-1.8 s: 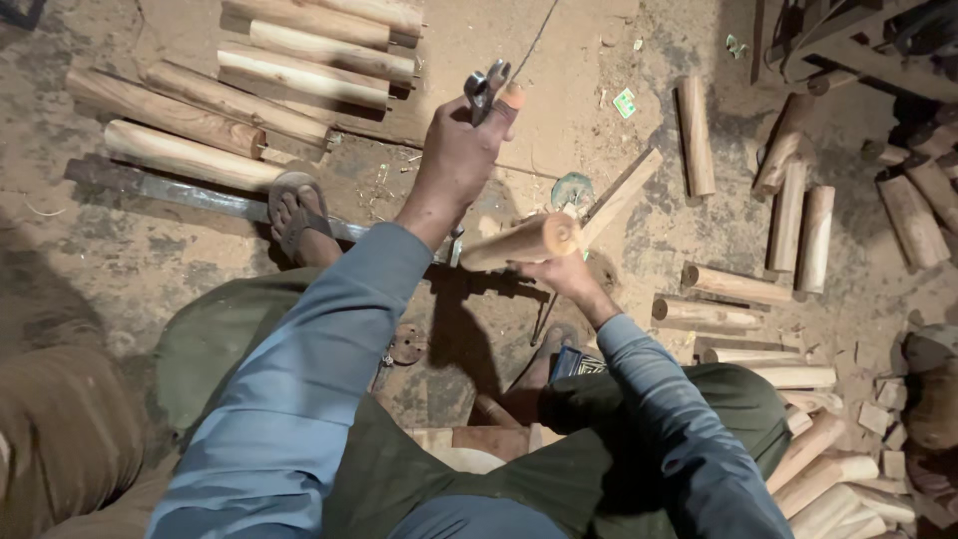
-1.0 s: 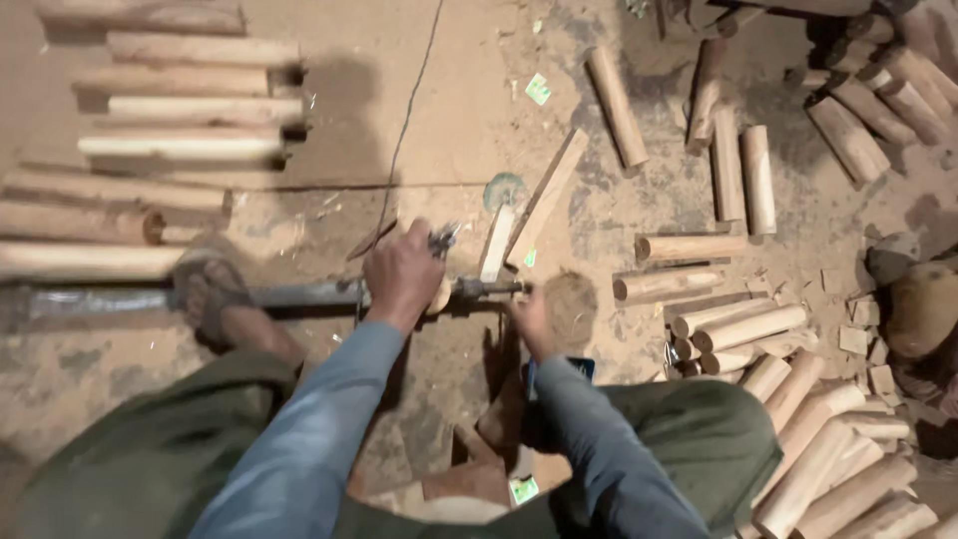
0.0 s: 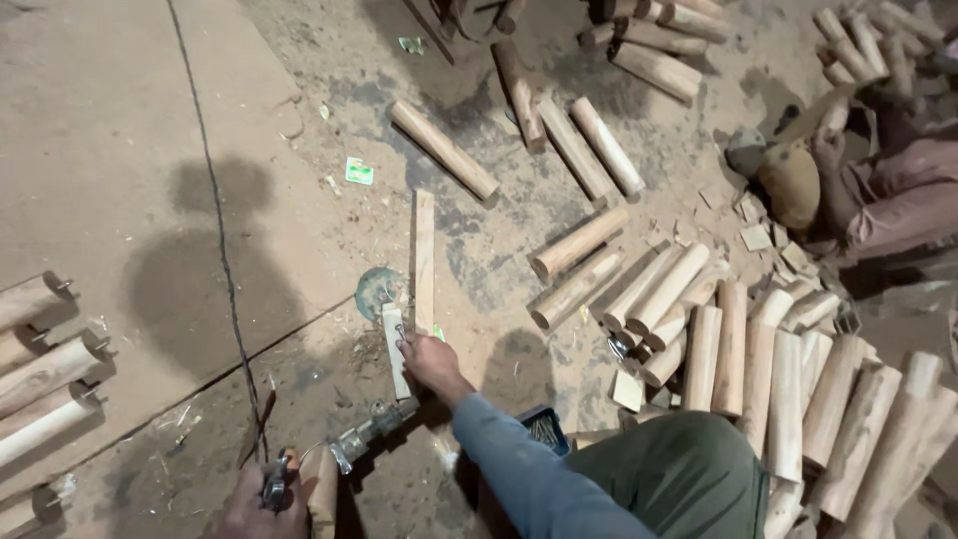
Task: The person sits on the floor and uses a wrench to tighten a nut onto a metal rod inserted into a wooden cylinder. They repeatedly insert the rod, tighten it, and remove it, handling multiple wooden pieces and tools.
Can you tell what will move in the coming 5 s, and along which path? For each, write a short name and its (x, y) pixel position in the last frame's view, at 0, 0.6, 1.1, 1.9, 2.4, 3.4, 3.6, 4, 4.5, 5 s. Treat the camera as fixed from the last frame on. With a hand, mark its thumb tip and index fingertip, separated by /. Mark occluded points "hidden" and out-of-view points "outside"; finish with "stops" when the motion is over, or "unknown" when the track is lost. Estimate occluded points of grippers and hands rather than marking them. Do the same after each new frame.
wooden cylinder with drilled end: (319, 487) (325, 472) (323, 464) (326, 480) (304, 468) stops
open-ended spanner: (283, 470) (297, 429) (297, 427) (299, 436) (282, 457) (165, 467) (299, 536) (394, 514) (425, 462) (393, 440)
thin metal socket wrench: (275, 488) (283, 449) (275, 441) (276, 458) (261, 462) outside outside outside (422, 492) (369, 470)
metal clamp screw handle: (403, 338) (440, 366) (419, 339) (419, 350) (372, 289) (396, 338) stops
left hand: (296, 454)/(284, 472) (309, 426)/(289, 448) (306, 424)/(287, 436) (305, 432)/(286, 438) (298, 441)/(280, 460) (215, 445)/(238, 455) (291, 521)/(318, 516) (399, 505)/(405, 498) (390, 511)/(402, 523) (420, 517)/(425, 513)
right hand: (402, 345)/(408, 347) (433, 382)/(440, 367) (397, 317)/(399, 315) (413, 336)/(427, 326) (365, 268)/(373, 268) (432, 356)/(429, 353) (396, 531)/(387, 514) outside/(413, 525) (418, 483)/(417, 475) (502, 392)/(507, 385)

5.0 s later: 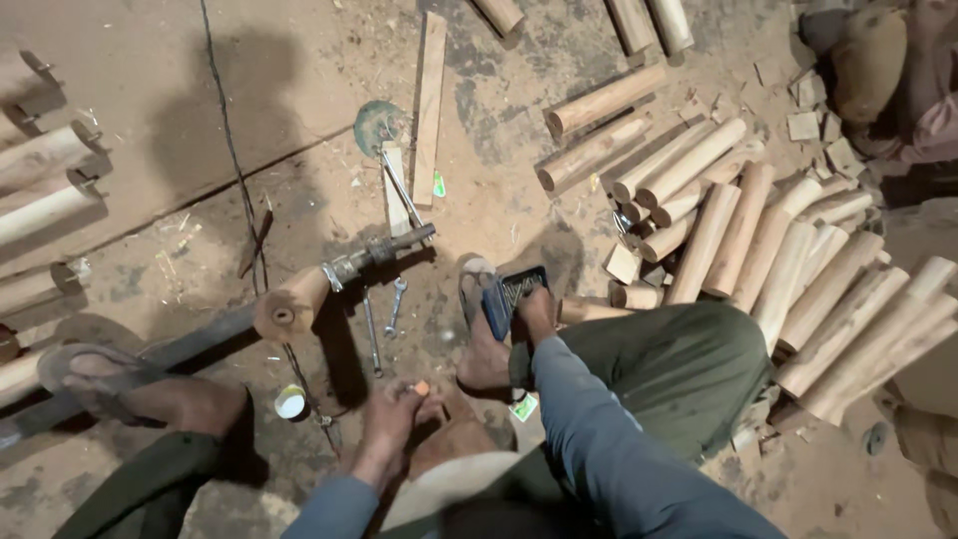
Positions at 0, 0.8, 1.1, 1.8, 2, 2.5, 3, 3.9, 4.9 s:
small threaded metal rod: hidden (531, 272) (475, 292) (417, 478) (423, 465) (423, 447) (421, 450) (424, 435) (417, 427)
left hand: (422, 384)/(427, 382) (422, 377)/(434, 380) (422, 396)/(422, 388) (384, 450)/(383, 443) (380, 445)/(386, 434) (378, 423)/(393, 429) (384, 420)/(399, 417) (391, 418)/(403, 425) (400, 418)/(404, 417)
right hand: (517, 287)/(524, 281) (517, 259)/(529, 253) (489, 301)/(484, 280) (442, 518)/(444, 516) (447, 494)/(445, 493) (450, 472)/(451, 471) (457, 474)/(446, 479) (445, 448)/(446, 440) (434, 441)/(437, 435)

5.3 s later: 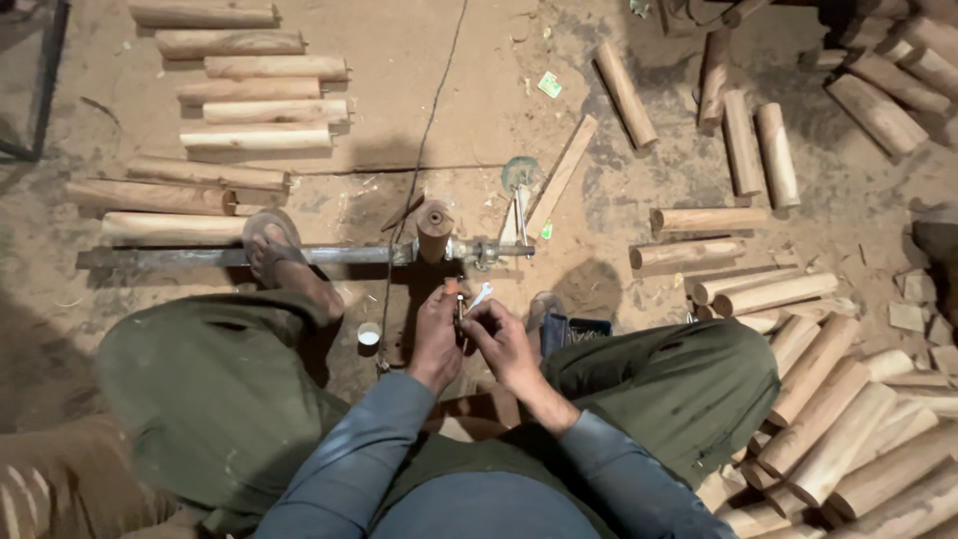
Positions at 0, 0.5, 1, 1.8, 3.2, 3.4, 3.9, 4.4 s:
small threaded metal rod: (461, 311) (449, 337) (443, 351) (449, 341) (494, 314) (501, 313) (509, 308) (494, 307)
left hand: (455, 289)/(466, 297) (436, 294)/(459, 295) (439, 299)/(453, 302) (433, 297)/(448, 304) (474, 303)/(469, 288) (480, 305)/(477, 292) (487, 308)/(488, 298) (478, 298)/(482, 309)
right hand: (466, 329)/(468, 328) (456, 362)/(451, 348) (459, 374)/(445, 359) (460, 369)/(453, 358) (489, 325)/(492, 312) (493, 318)/(497, 314) (503, 314)/(504, 309) (502, 319)/(503, 304)

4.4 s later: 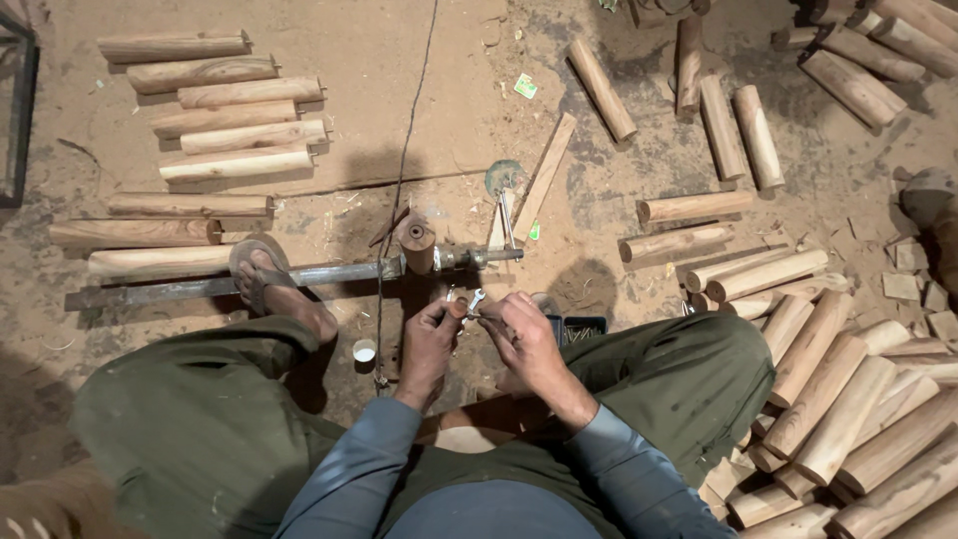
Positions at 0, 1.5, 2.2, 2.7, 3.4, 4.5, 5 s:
left hand: (462, 305)/(467, 315) (459, 304)/(457, 316) (452, 304)/(450, 314) (459, 305)/(453, 312) (468, 308)/(459, 316) (481, 323)/(476, 313) (480, 322)/(473, 309)
right hand: (485, 325)/(485, 311) (476, 318)/(481, 321) (477, 318)/(478, 326) (476, 320)/(476, 331) (481, 315)/(471, 336) (486, 319)/(479, 325) (478, 323)/(485, 320)

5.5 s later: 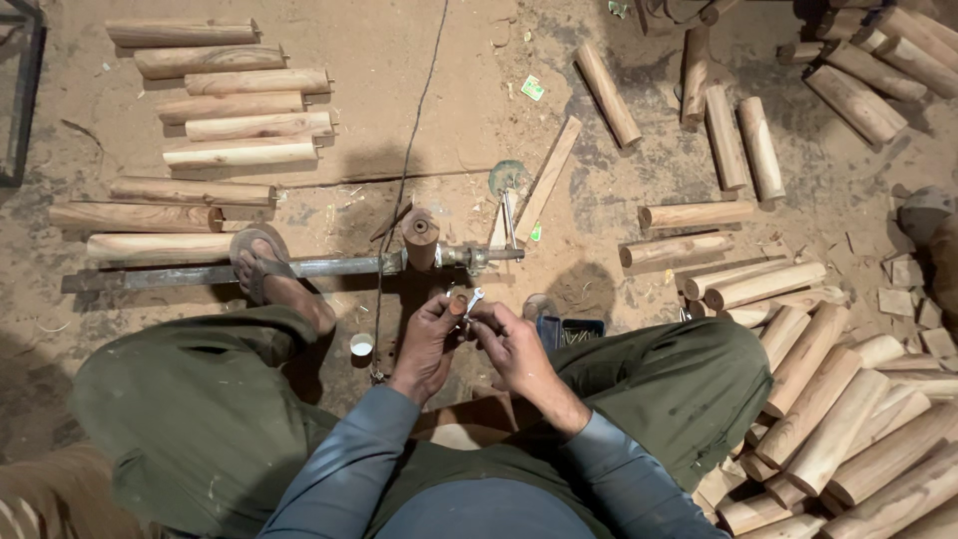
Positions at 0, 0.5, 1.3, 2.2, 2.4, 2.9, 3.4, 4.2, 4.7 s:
small threaded metal rod: (467, 319) (486, 313) (470, 315) (473, 324) (477, 326) (444, 344) (358, 364) (364, 365) (375, 369)
left hand: (459, 304)/(461, 310) (478, 318)/(479, 302) (476, 326)/(466, 313) (474, 339)/(467, 324) (476, 340)/(471, 323) (561, 489)/(554, 390) (475, 488)/(487, 445) (533, 492)/(535, 478) (542, 485)/(543, 474)
right hand: (474, 326)/(472, 312) (491, 314)/(492, 306) (481, 323)/(478, 308) (472, 330)/(480, 327) (480, 331)/(486, 329) (447, 339)/(449, 339) (364, 364)/(357, 359) (370, 368)/(367, 363) (385, 367)/(382, 362)

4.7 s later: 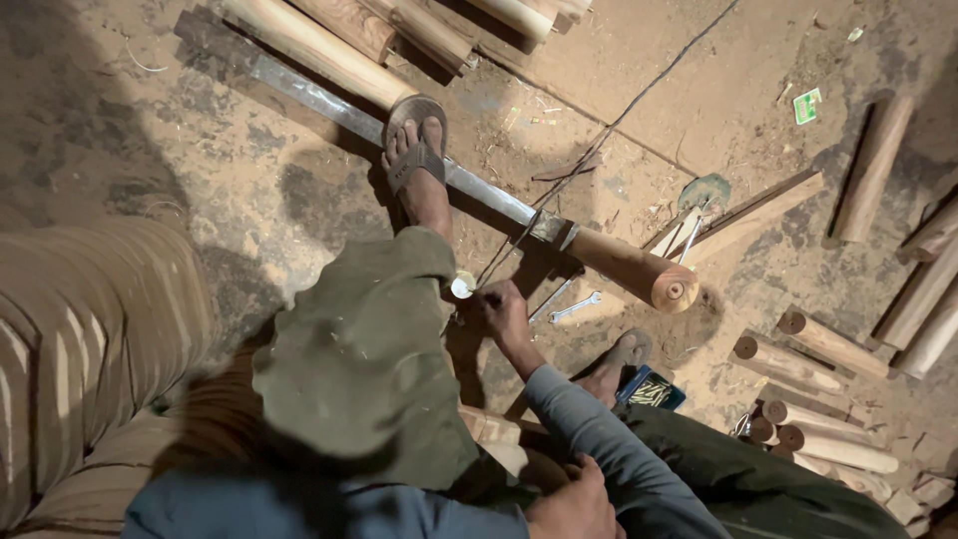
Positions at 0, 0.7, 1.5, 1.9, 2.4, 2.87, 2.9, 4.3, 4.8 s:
small threaded metal rod: (472, 293) (474, 297) (461, 312) (574, 325) (731, 280) (710, 264) (708, 265) (666, 259) (681, 248)
long flat wooden stick: (747, 222) (747, 222) (747, 222) (747, 222) (747, 222) (747, 222) (747, 222) (784, 229) (740, 303)
left hand: (608, 533)/(606, 518) (603, 525)/(599, 509) (607, 533)/(608, 513) (631, 465)/(617, 455) (684, 262)/(689, 238) (678, 278)/(702, 248) (677, 278)/(704, 247) (659, 265)/(673, 253) (678, 256)/(680, 245)
right hand: (482, 298)/(482, 292) (480, 303)/(482, 299) (476, 305)/(469, 312) (578, 333)/(574, 321) (732, 289)/(747, 279) (719, 292)/(737, 268) (717, 291)/(735, 264) (761, 253)/(755, 255) (723, 426)/(780, 383)

